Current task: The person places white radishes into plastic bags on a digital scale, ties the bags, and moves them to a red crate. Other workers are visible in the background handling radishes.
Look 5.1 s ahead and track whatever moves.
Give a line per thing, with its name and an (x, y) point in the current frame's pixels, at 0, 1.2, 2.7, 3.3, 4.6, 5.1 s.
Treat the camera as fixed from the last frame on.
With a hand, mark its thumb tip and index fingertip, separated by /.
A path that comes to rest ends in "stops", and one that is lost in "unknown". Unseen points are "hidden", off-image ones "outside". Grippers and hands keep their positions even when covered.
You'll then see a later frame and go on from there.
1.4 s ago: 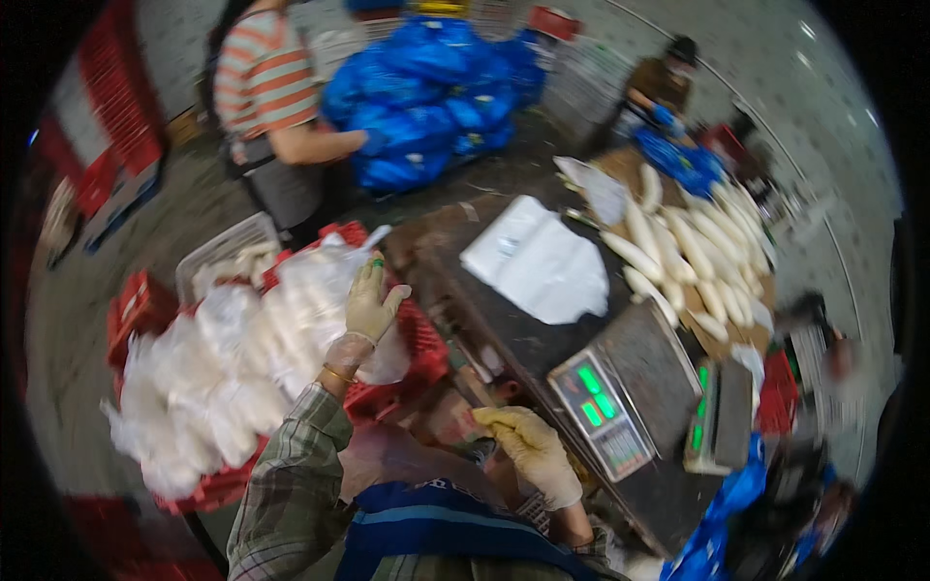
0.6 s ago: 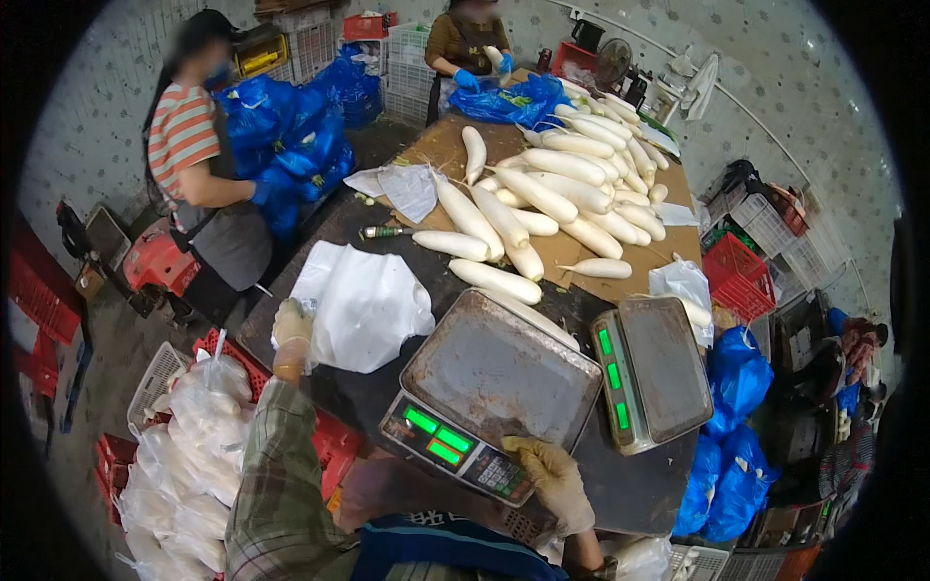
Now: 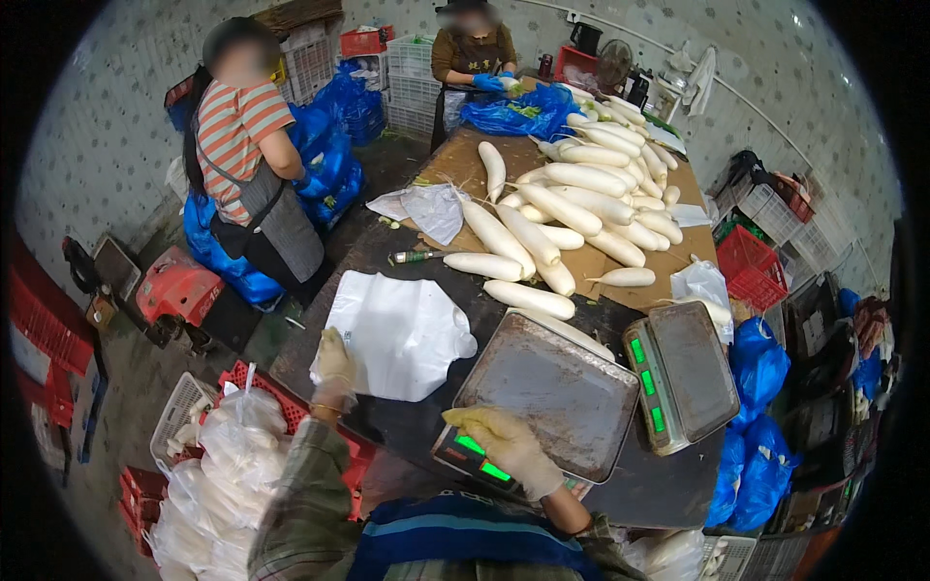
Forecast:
clear plastic bag: (395, 334) (550, 278) (519, 352) (545, 347) (545, 406) (561, 396)
white radish: (584, 179) (584, 179) (584, 179) (584, 179) (582, 215) (640, 285)
left hand: (344, 343)/(335, 330) (439, 362)/(425, 330) (517, 367)/(518, 368) (507, 407)/(531, 362) (488, 405)/(500, 388) (504, 388)/(514, 353)
right hand: (468, 427)/(452, 417) (674, 310)/(627, 284) (504, 385)/(523, 383) (597, 355)/(611, 367) (612, 238)/(622, 206) (673, 322)/(641, 321)

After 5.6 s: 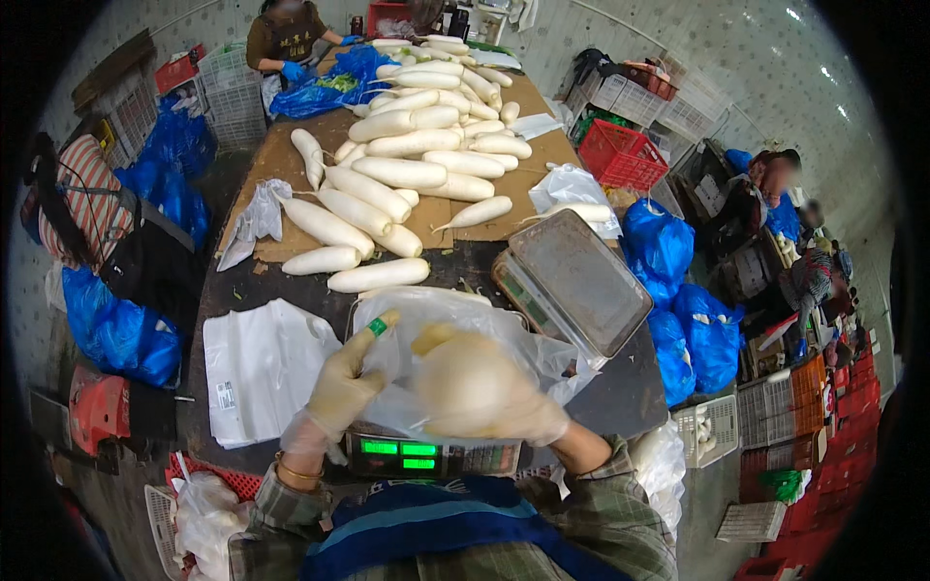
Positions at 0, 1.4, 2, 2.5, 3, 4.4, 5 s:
clear plastic bag: (458, 356) (446, 372) (455, 357) (441, 386) (444, 382) (454, 373) (427, 375)
white radish: (465, 381) (439, 356) (433, 387) (452, 391) (452, 391) hidden hidden
white radish: (369, 193) (582, 202) (431, 348) (453, 355) (453, 355) hidden hidden
left hand: (386, 374)/(390, 319) (374, 375)/(369, 324) (379, 386)/(382, 337) (276, 448)/(263, 407) (372, 468)/(342, 452) (379, 325)/(428, 323) (448, 466)/(460, 442)
right hand: (432, 432)/(428, 331) (511, 273)/(509, 231) (460, 392)/(443, 345) (576, 422)/(603, 391) (500, 441)/(557, 399) (482, 440)/(471, 392) (426, 410)/(417, 405)

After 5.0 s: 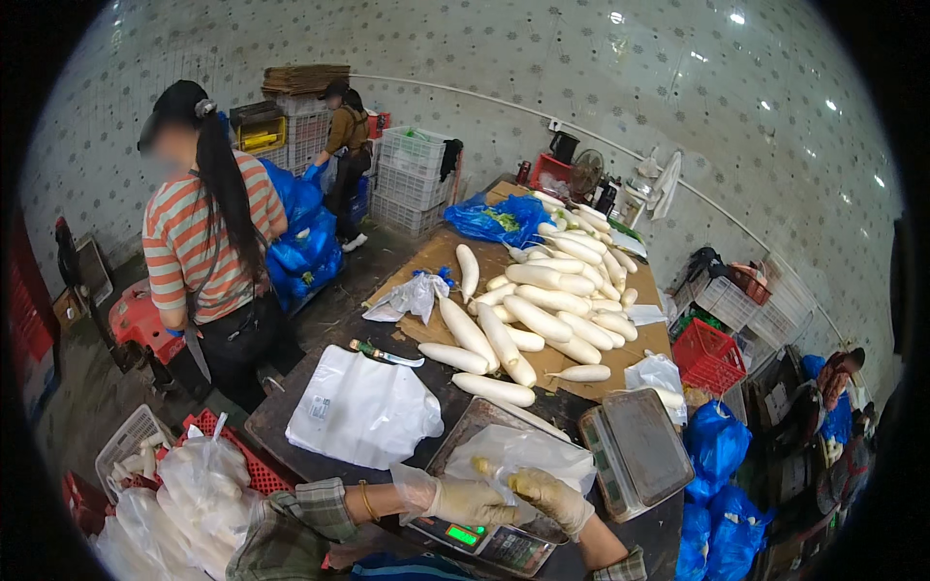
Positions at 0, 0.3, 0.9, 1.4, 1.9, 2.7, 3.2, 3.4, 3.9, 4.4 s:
clear plastic bag: (520, 462) (523, 461) (528, 466) (531, 471) (550, 459) (540, 462) (524, 498) (483, 542) (148, 554) (146, 529)
left hand: (517, 522)/(522, 518) (539, 502)/(532, 519) (491, 479)/(485, 479) (458, 408)/(493, 423) (511, 503)/(495, 507) (448, 396)/(498, 427) (552, 497)/(554, 478) (506, 497)/(509, 478) (142, 563)/(136, 560) (219, 528)/(184, 512)
right hand: (512, 484)/(499, 482) (516, 493)/(508, 495) (526, 508)/(529, 496) (508, 532)/(509, 526) (542, 478)/(505, 472) (501, 499)/(500, 492) (594, 492)/(566, 480) (595, 512)/(551, 500) (340, 578)/(323, 574) outside

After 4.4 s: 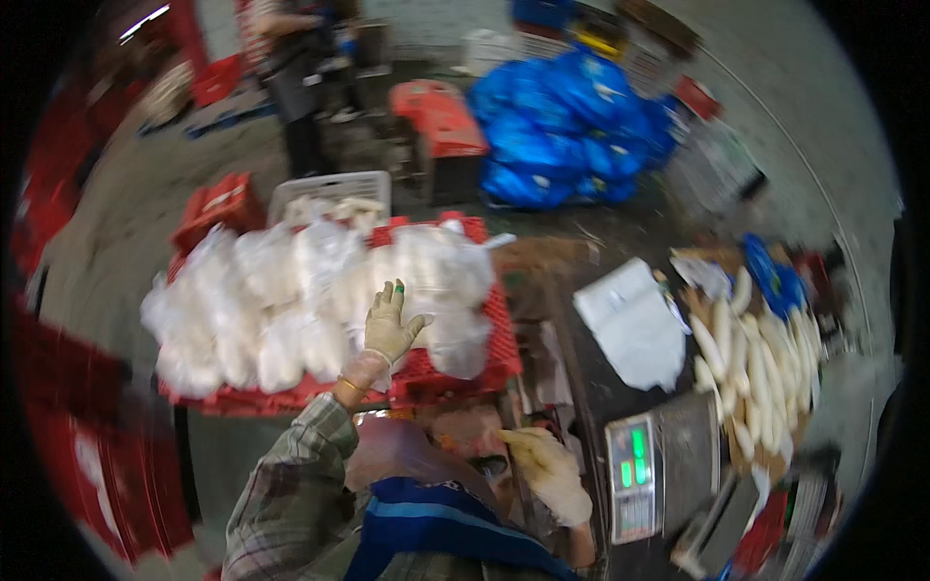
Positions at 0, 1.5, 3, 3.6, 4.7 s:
clear plastic bag: hidden (671, 393) (711, 420) (751, 417) (673, 457)
left hand: (424, 318)/(396, 282) (648, 358)/(649, 353) (686, 440)/(690, 434) (719, 415)/(749, 392) (649, 430)/(667, 422)
right hand: (518, 451)/(507, 434) (664, 399)/(654, 399) (690, 431)/(699, 434) (768, 448)/(760, 457) (742, 374)/(766, 368)

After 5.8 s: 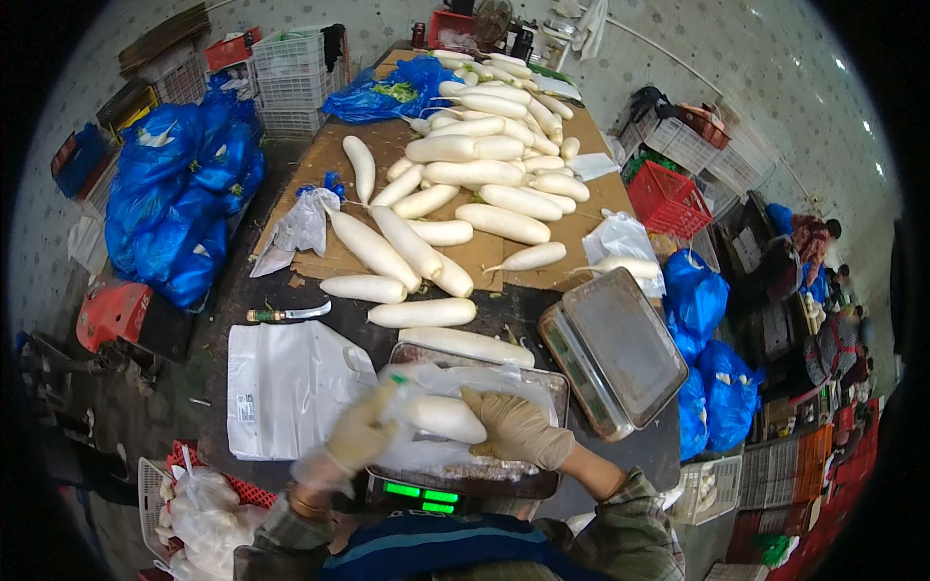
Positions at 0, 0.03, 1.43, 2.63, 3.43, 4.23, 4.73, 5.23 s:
clear plastic bag: (465, 418) (466, 416) (471, 414) (482, 436) (486, 429) (471, 429) (475, 435) (465, 417)
white radish: (445, 418) (443, 416) hidden (476, 419) stops
white radish: (373, 250) (373, 250) (430, 420) (477, 479) (477, 479) (540, 498) (606, 538) (487, 495)
left hand: (396, 422)/(398, 382) (408, 426)/(408, 387) (375, 419)/(375, 368) (331, 404)/(331, 407) (396, 422)/(392, 415) (358, 412)/(349, 406) (448, 458)/(418, 431) (390, 407)/(394, 392)
right hand: (474, 449)/(462, 392) (470, 445)/(459, 392) (460, 464)/(456, 382) (609, 442)/(596, 440) (529, 502)/(560, 457) (569, 525)/(632, 480) (643, 547)/(714, 494) (496, 509)/(567, 479)

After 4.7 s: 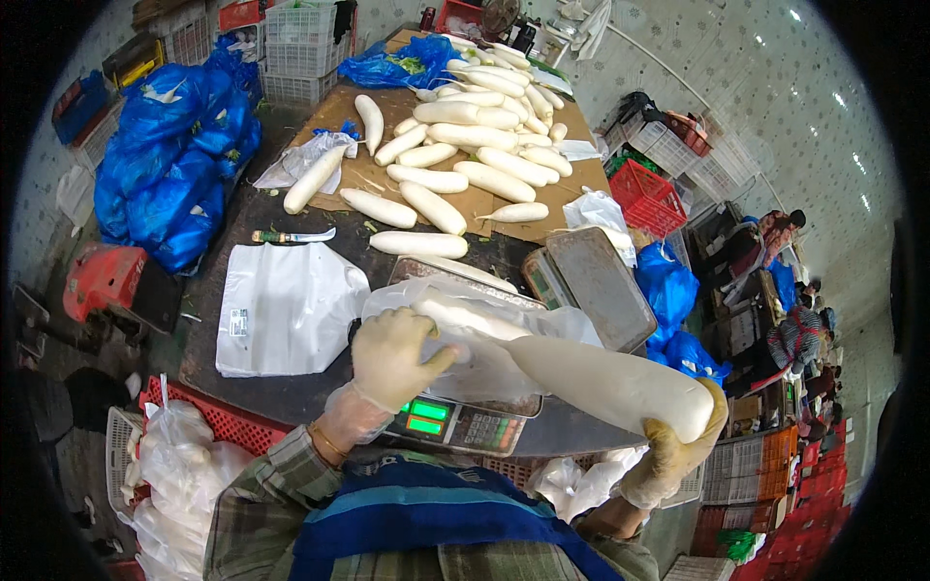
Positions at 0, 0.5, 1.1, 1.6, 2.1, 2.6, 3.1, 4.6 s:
clear plastic bag: (472, 331) (467, 306) (447, 340) (450, 339) (461, 328) (513, 294) (492, 325) (480, 327)
white radish: (472, 317) (472, 317) (472, 317) (472, 317) (484, 317) (515, 298) hidden (476, 304)
white radish: (610, 386) (495, 357) (459, 353) (459, 353) (459, 348) (495, 330) hidden (473, 348)
left hand: (446, 355)/(420, 326) (401, 291)/(406, 277) (347, 396)/(354, 347) (328, 349)/(317, 326) (369, 342)/(339, 290) (413, 203)/(424, 212) (444, 283)/(444, 281) (420, 312)/(434, 296)
right hand: (643, 416)/(697, 382) (497, 391)/(565, 345) (539, 404)/(539, 356) (547, 381)/(550, 379) (585, 337)/(542, 318) (653, 268)/(619, 247) (528, 350)/(542, 345) (496, 373)/(510, 321)

